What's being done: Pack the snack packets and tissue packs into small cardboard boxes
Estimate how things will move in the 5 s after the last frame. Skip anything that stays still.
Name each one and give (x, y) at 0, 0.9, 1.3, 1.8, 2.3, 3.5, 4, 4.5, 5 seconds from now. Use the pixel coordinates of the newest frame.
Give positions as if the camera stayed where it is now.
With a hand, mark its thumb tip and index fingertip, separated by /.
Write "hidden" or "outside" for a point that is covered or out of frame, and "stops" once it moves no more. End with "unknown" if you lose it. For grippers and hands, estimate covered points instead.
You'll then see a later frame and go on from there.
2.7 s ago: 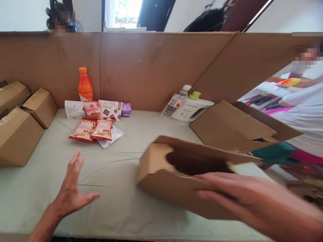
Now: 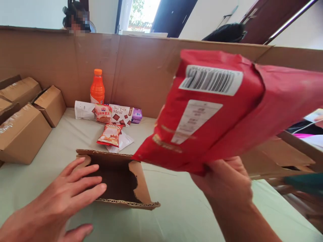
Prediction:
small cardboard box: (117, 179) (112, 179) (110, 176) (114, 178) (116, 179) (116, 181) (115, 179) (115, 177) (116, 180)
red snack packet: (217, 111) (100, 184) (99, 187) (99, 187) (108, 188) stops
white Super Meal pouch: (123, 142) (123, 142) (123, 142) (123, 142) (120, 143) (97, 173) (101, 174) (108, 174) (108, 174)
left hand: (80, 213)/(100, 190) (74, 193)/(79, 201) (74, 193)/(78, 201) (78, 192)/(84, 199) (81, 190)/(87, 195) (81, 191)/(88, 193) (80, 191)/(87, 194) (75, 191)/(76, 172) (78, 186)/(82, 166)
right hand: (194, 152)/(192, 153) (123, 181)/(115, 185) (114, 182)/(110, 185) (117, 185)/(114, 190) (128, 139)/(128, 143) (114, 166)/(112, 175) (120, 176)/(118, 181) (141, 176)/(132, 176) (155, 198)/(133, 169)

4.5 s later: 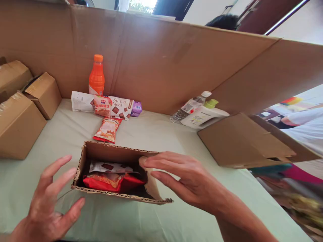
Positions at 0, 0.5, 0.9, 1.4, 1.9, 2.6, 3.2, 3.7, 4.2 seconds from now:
small cardboard box: (120, 173) (121, 176) (126, 176) (117, 186) (57, 178) (51, 131) (61, 99) (64, 96) (67, 91)
bunch of white Super Meal pouches: (82, 101) (82, 101) (82, 101) (82, 101) (82, 101) (77, 104) (128, 101) (127, 120) (127, 120)
left hand: (77, 188)/(78, 169) (80, 183)/(84, 162) (85, 173)/(91, 157) (78, 192)/(93, 175) (47, 209)/(43, 193) (54, 152)/(49, 138) (65, 108)/(59, 100) unknown
right hand: (148, 171)/(137, 171) (164, 193)/(138, 163) (149, 188)/(137, 169) unknown

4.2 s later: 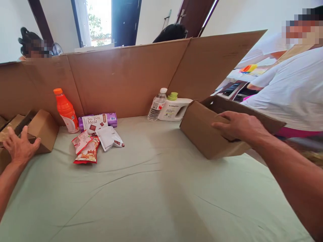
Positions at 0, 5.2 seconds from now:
white Super Meal pouch: (95, 123) (85, 199)

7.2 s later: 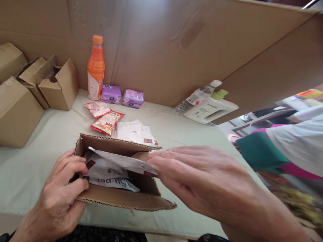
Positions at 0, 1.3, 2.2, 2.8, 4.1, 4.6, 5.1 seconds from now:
white Super Meal pouch: (124, 162) (102, 155) (106, 160) (105, 158) hidden (123, 168) (122, 173)
white Super Meal pouch: (132, 132) (132, 132) (132, 132) (132, 132) (132, 132) (192, 112) (118, 163)
right hand: (151, 161)/(150, 178) (117, 156)/(109, 158) (138, 180)/(116, 172) (134, 181)/(133, 184) (156, 129)/(154, 130) (185, 113)/(184, 113) (143, 160)/(131, 167)

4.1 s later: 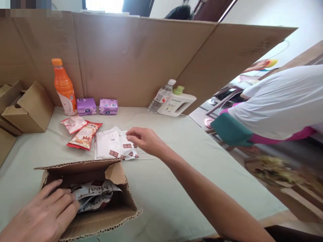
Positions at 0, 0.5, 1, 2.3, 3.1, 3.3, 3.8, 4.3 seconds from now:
taped cardboard box: hidden (90, 198) (94, 197) (84, 195) (84, 196) (89, 195) (52, 206) (48, 203)
white Super Meal pouch: hidden (95, 191) (95, 197) (86, 194) hidden hidden hidden hidden
white Super Meal pouch: (110, 145) (138, 125) (82, 190) (86, 184) hidden hidden hidden hidden
right hand: (128, 139)/(127, 140) (136, 125)/(138, 124) (106, 181)/(96, 191) (118, 230)/(119, 174) (114, 213)/(106, 175) (119, 223)/(109, 181) (88, 208)/(79, 173) (82, 238)/(80, 179)

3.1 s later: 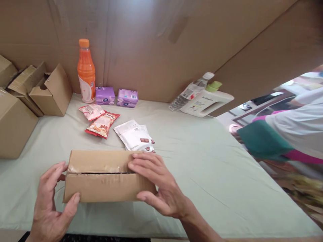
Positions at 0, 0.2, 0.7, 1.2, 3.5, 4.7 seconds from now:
taped cardboard box: (107, 176) (111, 176) (74, 180) (72, 177) (94, 184) (93, 178)
white Super Meal pouch: (136, 137) (136, 137) (136, 137) (136, 137) (116, 167) (103, 168)
left hand: (69, 191)/(64, 168) (70, 188)/(75, 170) (36, 210)/(36, 191) (41, 200)/(25, 179) (58, 200)/(63, 198) (58, 195)/(62, 195)
right hand: (138, 196)/(132, 160) (140, 205)/(133, 166) (108, 187)/(100, 155) (105, 211)/(104, 161) (119, 171)/(109, 174) (119, 171)/(116, 179)

